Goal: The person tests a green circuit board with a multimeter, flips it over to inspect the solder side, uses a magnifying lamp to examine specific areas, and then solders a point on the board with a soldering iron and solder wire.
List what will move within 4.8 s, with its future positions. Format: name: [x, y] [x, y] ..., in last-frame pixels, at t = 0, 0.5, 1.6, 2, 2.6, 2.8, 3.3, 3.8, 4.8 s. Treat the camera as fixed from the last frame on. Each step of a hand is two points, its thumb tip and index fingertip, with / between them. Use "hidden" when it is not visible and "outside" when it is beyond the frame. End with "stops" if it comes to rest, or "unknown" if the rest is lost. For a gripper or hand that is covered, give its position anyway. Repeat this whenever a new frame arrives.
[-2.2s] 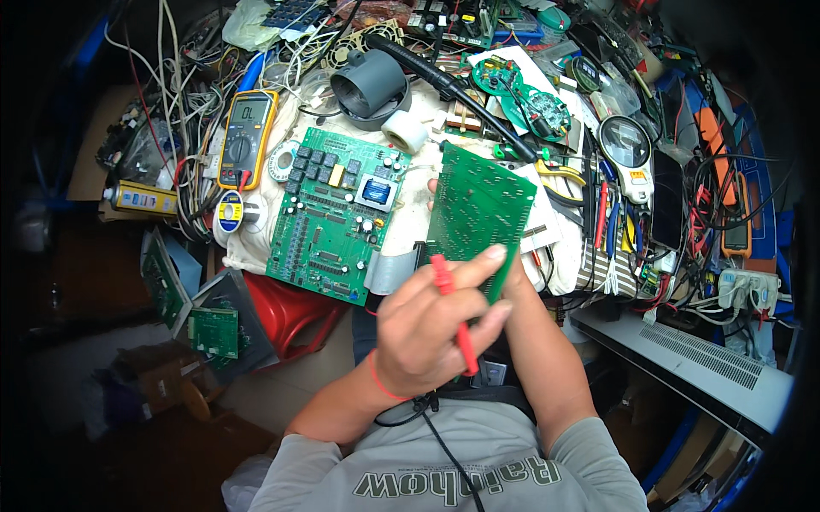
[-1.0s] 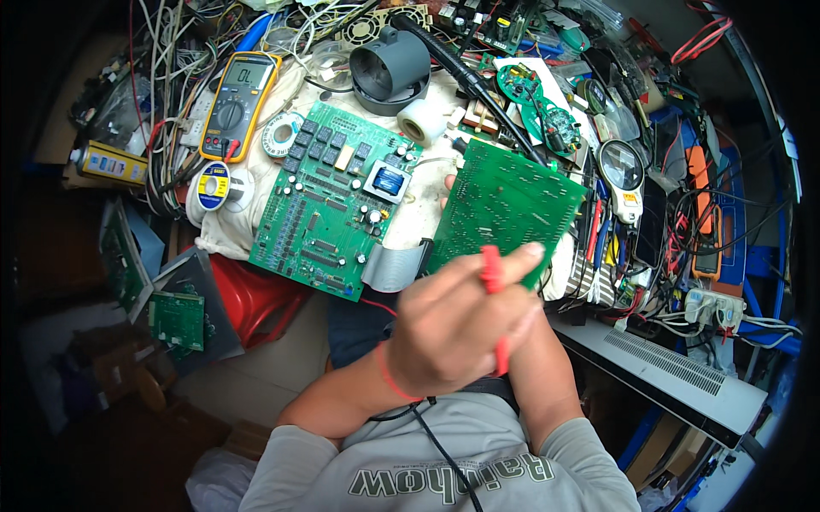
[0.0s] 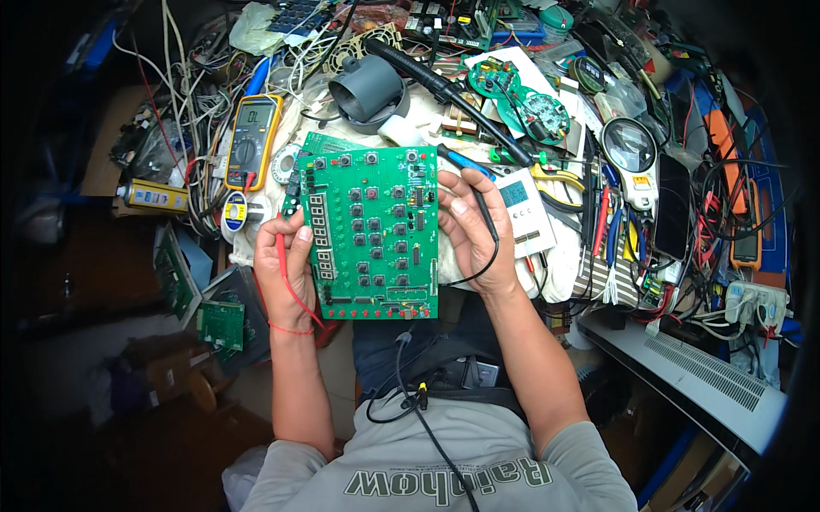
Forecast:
red multimeter probe: [282, 253] [287, 254] [285, 262] [282, 268] [278, 274] [279, 276] [278, 273] [285, 259] [291, 251]
black multimeter probe: [484, 212] [477, 223] [479, 227] [478, 226] [478, 226] [477, 226] [476, 226] [476, 225] [466, 230]
left hand: [304, 230]/[290, 224] [310, 230]/[296, 224] [310, 238]/[295, 233] [308, 243]/[291, 241] [308, 254]/[286, 249] [312, 261]/[288, 253] [309, 252]/[290, 245] [310, 238]/[295, 231] [318, 233]/[303, 224]
right hand: [459, 202]/[460, 171] [443, 210]/[458, 178] [443, 215]/[459, 181] [443, 216]/[459, 181] [441, 214]/[458, 180] [440, 213]/[458, 181] [441, 211]/[457, 181] [440, 210]/[458, 181] [441, 202]/[450, 187]

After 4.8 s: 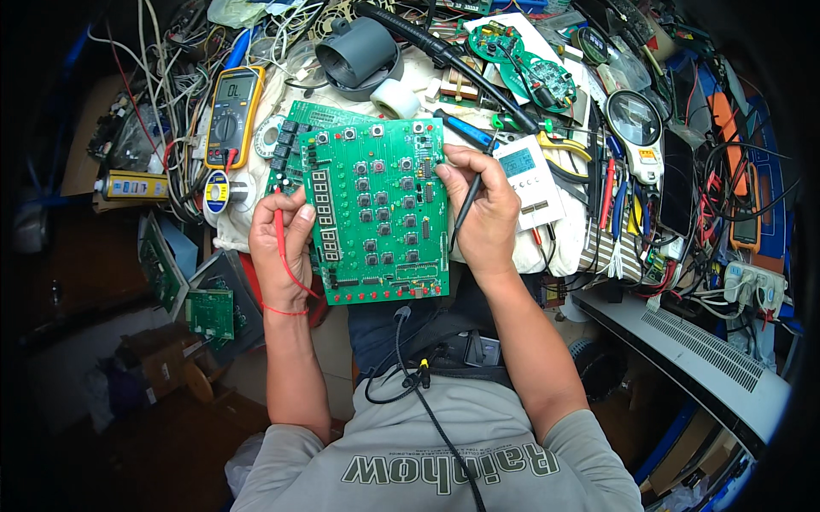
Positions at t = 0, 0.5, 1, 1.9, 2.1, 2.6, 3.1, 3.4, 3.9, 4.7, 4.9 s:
green circuit board with buttons and digit display: [379, 211] [380, 213] [370, 208] [366, 204] [372, 204] [376, 202] [374, 204] [375, 204] [374, 203] [367, 200] [367, 196]
red multimeter probe: [279, 230] [279, 223] [266, 235] [270, 220] [275, 219] [280, 220] [280, 226] [279, 228] [271, 239] stops
white handheld magnifying lamp: [638, 133] [638, 133] [638, 133] [638, 133] [638, 133] [626, 126] [459, 211] [457, 215] [447, 228] [429, 235] [432, 234]
left hand: [308, 209]/[291, 200] [304, 204]/[291, 195] [293, 209]/[277, 198] [293, 203]/[279, 188] [298, 203]/[283, 191] [304, 204]/[288, 192] [305, 206]/[288, 195] [304, 208]/[286, 195] [296, 220]/[278, 207] [291, 228]/[272, 217] [291, 226]/[274, 215]
right hand: [441, 171]/[451, 155] [446, 173]/[454, 150] [440, 183]/[451, 153] [505, 210]/[497, 159] [613, 151]/[638, 120] [615, 171]/[655, 137] [485, 256]/[517, 199] [482, 264]/[518, 209] [474, 287]/[515, 223] [463, 297]/[501, 234] [463, 300]/[504, 236]

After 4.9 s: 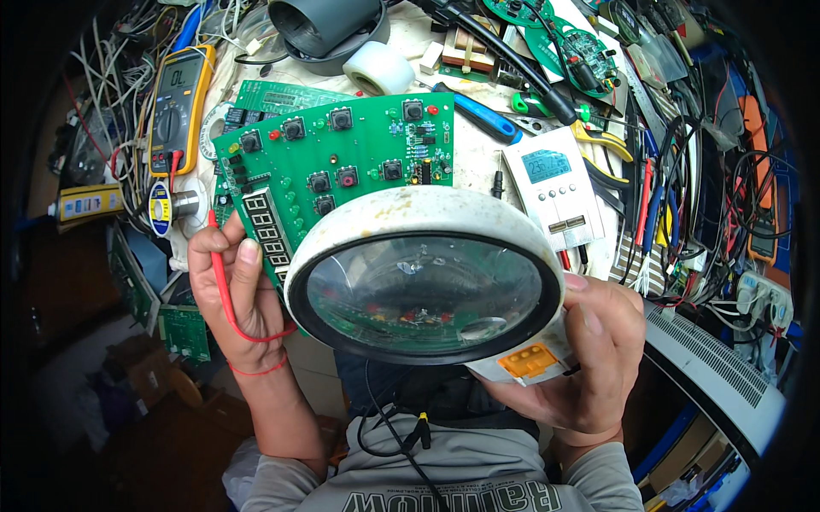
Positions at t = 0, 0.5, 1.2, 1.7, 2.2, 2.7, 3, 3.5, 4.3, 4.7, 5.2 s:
green circuit board with buttons and digit display: [342, 202] [333, 227] [527, 230] [530, 230] [529, 229] [546, 233] [529, 236] stops
red multimeter probe: [220, 274] [205, 315] [607, 296] [645, 251] [641, 251] [471, 234] [423, 209] [429, 225] [424, 224] [425, 220] [421, 213]
white handheld magnifying lamp: [443, 294] [518, 253] [771, 221] [704, 133] [672, 130] stops
left hand: [246, 250]/[224, 237] [244, 285]/[207, 278] [603, 316]/[606, 307] [633, 274]/[635, 259] [632, 267]/[633, 258] [506, 231]/[485, 219] [417, 197]/[414, 183] [423, 213]/[423, 202] [420, 212]/[420, 202] [422, 208]/[418, 199] [418, 203]/[417, 189]
right hand: [479, 359]/[559, 303] [513, 336]/[628, 263] [733, 330]/[792, 256] [695, 161]/[730, 155] [688, 169]/[701, 146] [613, 227]/[598, 183] [604, 223]/[597, 178] stops

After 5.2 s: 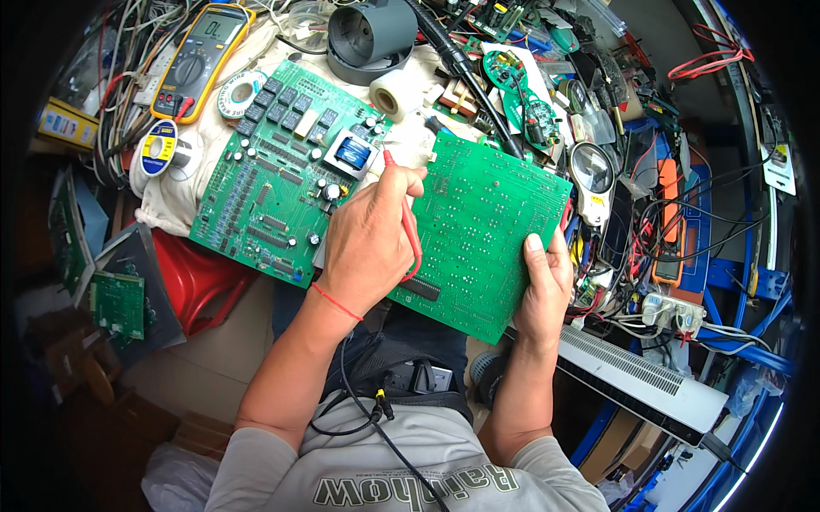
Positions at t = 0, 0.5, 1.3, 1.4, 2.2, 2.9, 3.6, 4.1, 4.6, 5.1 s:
green circuit board with buttons and digit display: [479, 236] [481, 238] [379, 216] [372, 211] [336, 205] stops
red multimeter probe: [404, 207] [412, 207] [271, 268] [263, 264] [229, 229] [226, 229] [230, 233] stops
left hand: [400, 200]/[407, 188] [407, 199]/[411, 183] [321, 255]/[292, 220] [320, 255]/[287, 221] [272, 219]/[249, 193] [275, 221]/[246, 194] [278, 225]/[249, 199] [287, 230]/[255, 202] [288, 232]/[254, 205] [279, 227]/[249, 201]
right hand: [533, 236]/[532, 204] [530, 241]/[537, 204] [339, 304]/[392, 207] [342, 302]/[382, 211] [421, 183]/[412, 160] [421, 178]/[406, 165] [425, 180]/[408, 166] stops

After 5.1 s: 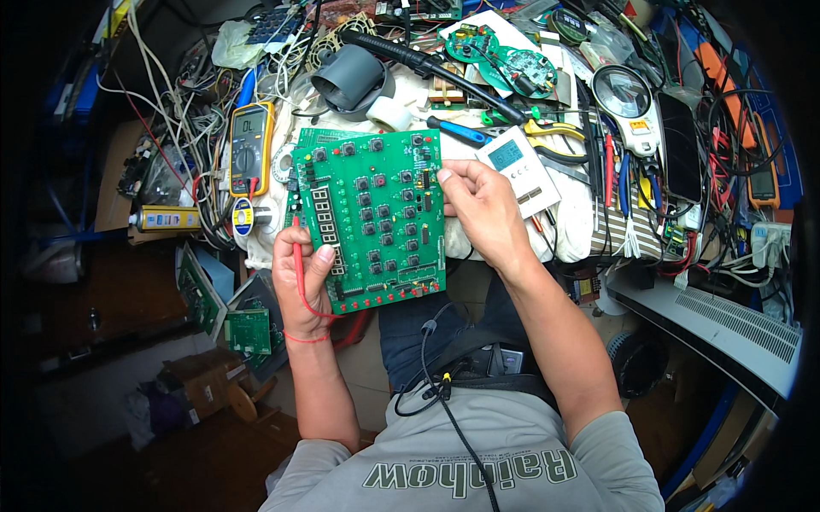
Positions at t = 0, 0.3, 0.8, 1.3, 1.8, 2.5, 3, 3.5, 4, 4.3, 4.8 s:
green circuit board with buttons and digit display: [373, 220] [373, 220] [373, 219] [373, 219] [372, 224] [485, 200] [486, 206] [485, 204] [479, 204] stops
red multimeter probe: [297, 261] [298, 259] [299, 259] [299, 258] [296, 269] [494, 274] [549, 255] [558, 255] [563, 253] [568, 251] [585, 230]
left hand: [331, 248]/[306, 235] [331, 247]/[306, 235] [331, 247]/[307, 234] [330, 244]/[308, 232] [335, 257]/[305, 241] [520, 282]/[490, 260] [550, 275]/[534, 239] [555, 279]/[538, 239] [553, 275]/[539, 240] [560, 277]/[543, 240] [567, 278]/[553, 235]
right hand: [441, 173]/[436, 171] [442, 176]/[437, 170] [439, 182]/[431, 172] [440, 182]/[434, 172] [442, 180]/[440, 165] [493, 160]/[449, 154] [505, 151]/[447, 150] unknown

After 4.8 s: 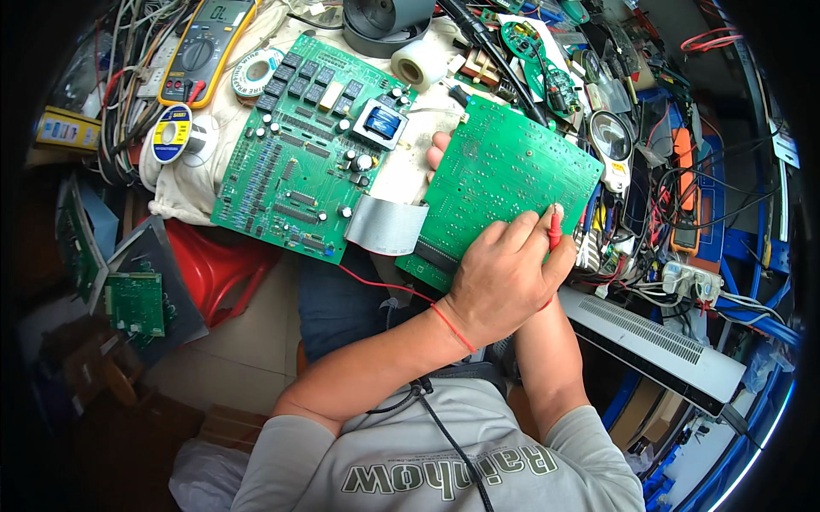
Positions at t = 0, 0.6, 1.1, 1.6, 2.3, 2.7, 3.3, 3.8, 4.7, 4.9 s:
green circuit board with buttons and digit display: [505, 195] [507, 192] [492, 184] [481, 180] [481, 178] [475, 189] stops
red multimeter probe: [555, 237] [537, 258] [519, 269] [519, 338] [249, 308] [162, 251] [212, 28] [215, 135] stops
black soldering iron: hidden hidden hidden hidden hidden hidden hidden [625, 72] [719, 150] [727, 202]
thin solder wire: hidden hidden hidden hidden hidden hidden hidden [162, 108] [165, 229] [191, 242]
left hand: [553, 277]/[559, 239] [553, 264]/[547, 239] [528, 281]/[527, 259] [501, 349]/[505, 342] [265, 306]/[263, 298] [183, 258]/[140, 223] [209, 41]/[206, 24] [161, 111]/[156, 91] [164, 248]/[161, 234] [189, 262]/[183, 250]
right hand: [533, 155]/[468, 128] [587, 176]/[531, 141] [555, 161]/[539, 143] [540, 152]/[541, 142] [534, 157]/[571, 129] [551, 170]/[582, 141] [610, 147]/[618, 133] [635, 75]/[618, 62] [729, 154]/[721, 142] [752, 246]/[744, 209]

